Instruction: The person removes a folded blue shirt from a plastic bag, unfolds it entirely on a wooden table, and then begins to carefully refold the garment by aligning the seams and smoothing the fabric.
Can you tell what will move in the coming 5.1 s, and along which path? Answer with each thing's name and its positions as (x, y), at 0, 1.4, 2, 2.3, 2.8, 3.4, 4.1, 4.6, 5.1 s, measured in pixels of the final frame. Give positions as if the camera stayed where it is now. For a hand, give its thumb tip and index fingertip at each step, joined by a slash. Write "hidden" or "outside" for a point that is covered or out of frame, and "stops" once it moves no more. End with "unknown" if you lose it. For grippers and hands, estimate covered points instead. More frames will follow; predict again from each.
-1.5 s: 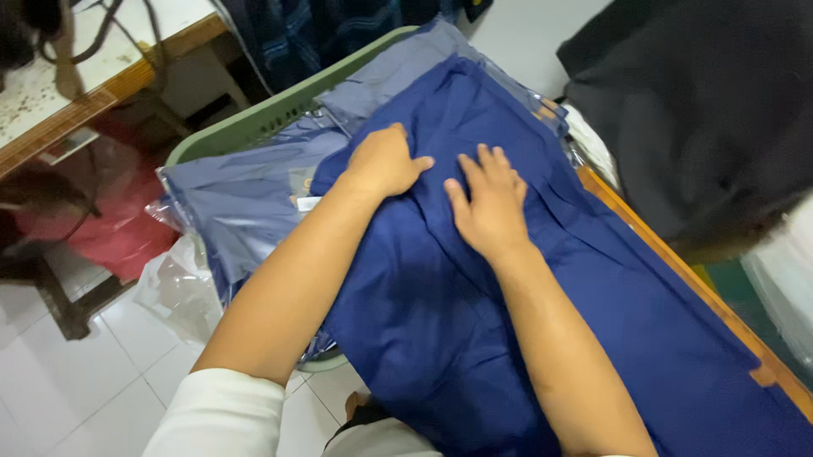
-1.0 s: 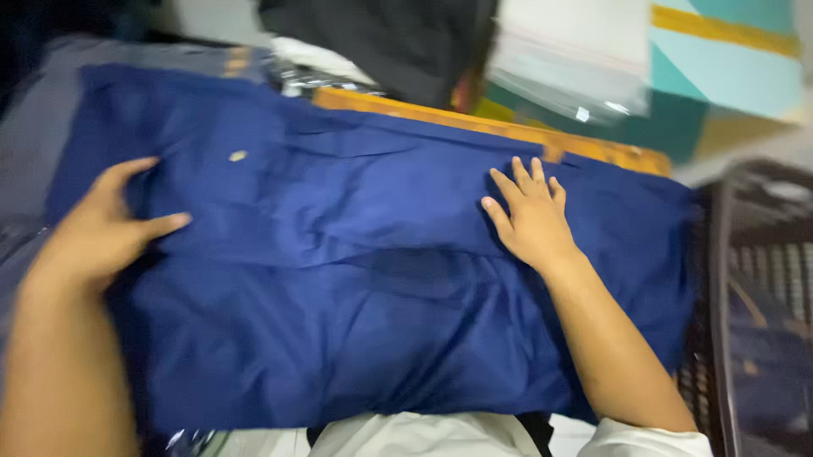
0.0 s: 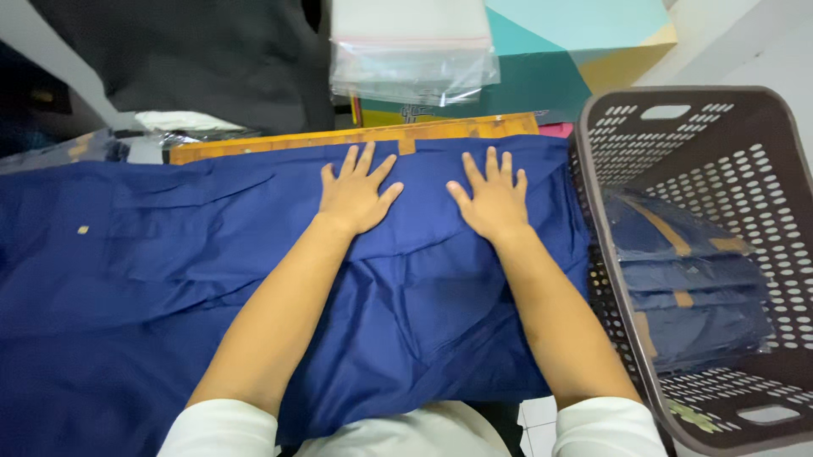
navy blue shirt: (280, 286) (298, 283) (286, 293) (286, 289) (285, 292) (296, 288) (316, 286) (322, 256) (318, 234)
left hand: (400, 185)/(393, 160) (387, 415)/(407, 338) (308, 396)/(325, 379) (298, 368)/(307, 354) (304, 384)/(306, 375) (441, 358)/(448, 333) (443, 355)/(464, 331) (435, 209)/(430, 213) (432, 184)/(406, 177)
right hand: (451, 185)/(467, 157) (493, 392)/(488, 345) (529, 361)/(521, 345) (496, 415)/(502, 346) (552, 365)/(534, 356) (541, 339)/(524, 320) (618, 328)/(601, 301) (581, 181)/(561, 163) (554, 231)/(569, 205)

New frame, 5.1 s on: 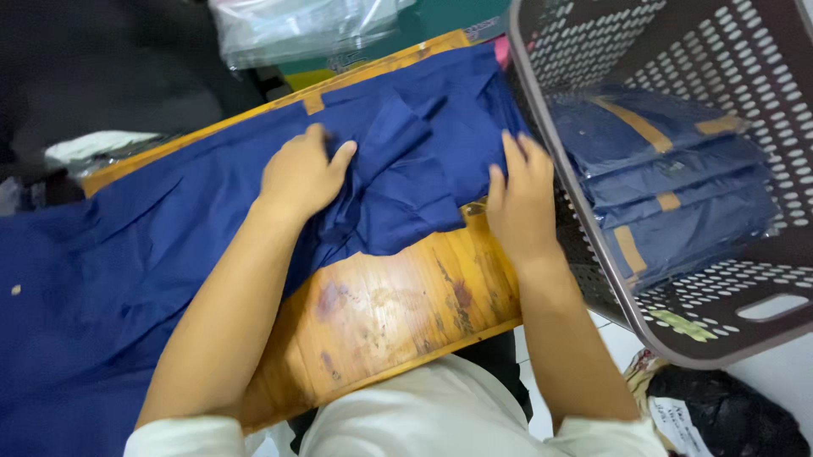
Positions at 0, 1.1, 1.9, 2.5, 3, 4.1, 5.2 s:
navy blue shirt: (235, 235) (266, 221) (302, 183) (305, 186) (295, 185) (195, 276) (111, 299)
left hand: (351, 146)/(328, 144) (461, 110)/(471, 100) (480, 80)/(473, 81) (492, 79)/(490, 54) (401, 220)/(391, 158) (213, 435)/(153, 383) outside
right hand: (497, 166)/(506, 133) (508, 201)/(506, 209) (521, 224)/(517, 215) (525, 218)/(539, 216) (523, 215)/(543, 205) (311, 301)/(281, 284) (146, 357)/(111, 361)

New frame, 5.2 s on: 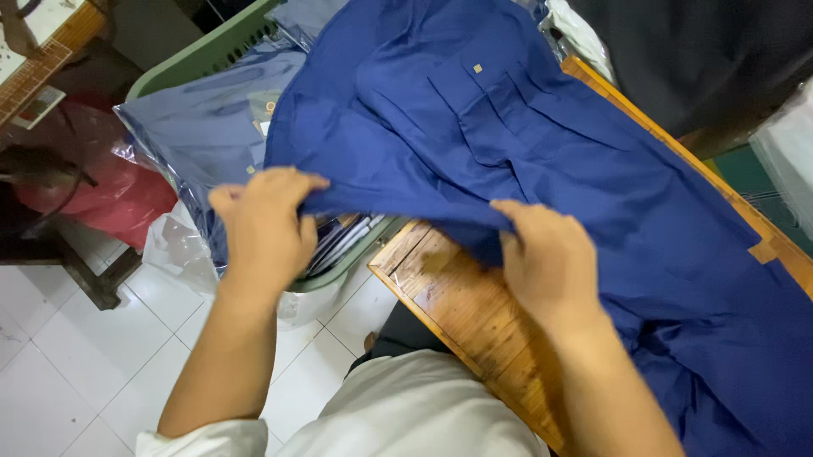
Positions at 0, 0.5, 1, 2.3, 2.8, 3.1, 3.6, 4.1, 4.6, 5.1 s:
navy blue shirt: (603, 209) (614, 213) (604, 188) (601, 192) (580, 192) (568, 178) (583, 183) (577, 194) (588, 195) (589, 200)
right hand: (505, 232)/(494, 208) (604, 95)/(603, 102) (583, 87)/(598, 71) (536, 254)/(560, 209) (692, 317)/(732, 286) (706, 331)/(724, 292) (783, 314)/(794, 301) (769, 419)/(803, 416) outside (750, 417)/(805, 409)

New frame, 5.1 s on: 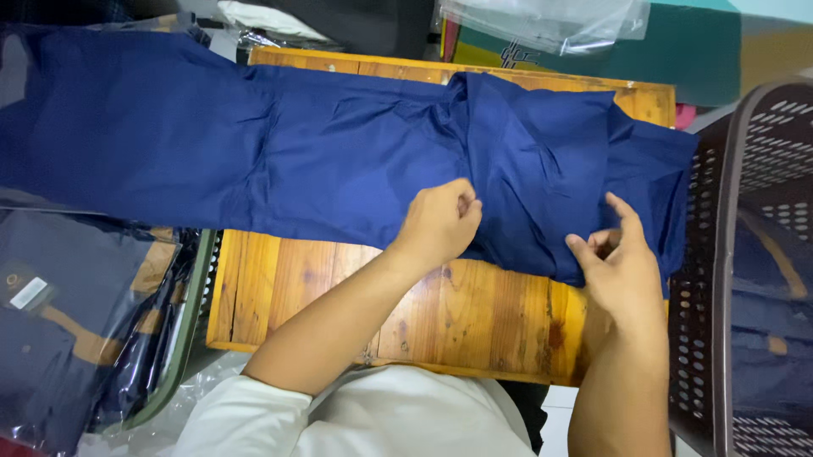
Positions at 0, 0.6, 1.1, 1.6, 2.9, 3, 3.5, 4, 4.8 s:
navy blue shirt: (337, 159) (336, 164) (341, 162) (332, 160) (332, 161) (341, 162) (342, 160) (332, 160) (304, 133)
left hand: (481, 202)/(472, 204) (512, 219)/(512, 203) (473, 320)/(490, 284) (449, 257)/(450, 214) (410, 149)/(420, 114) (384, 158)/(385, 131) (253, 130)/(265, 86) (264, 115)/(260, 88) (258, 178)/(228, 138)
right hand: (575, 236)/(607, 198) (632, 220)/(645, 193) (587, 307)/(587, 276) (562, 353)/(547, 317) (644, 152)/(641, 135) (636, 158)/(634, 140) (507, 172)/(491, 134) (366, 117)/(366, 86) (306, 220)/(299, 163)

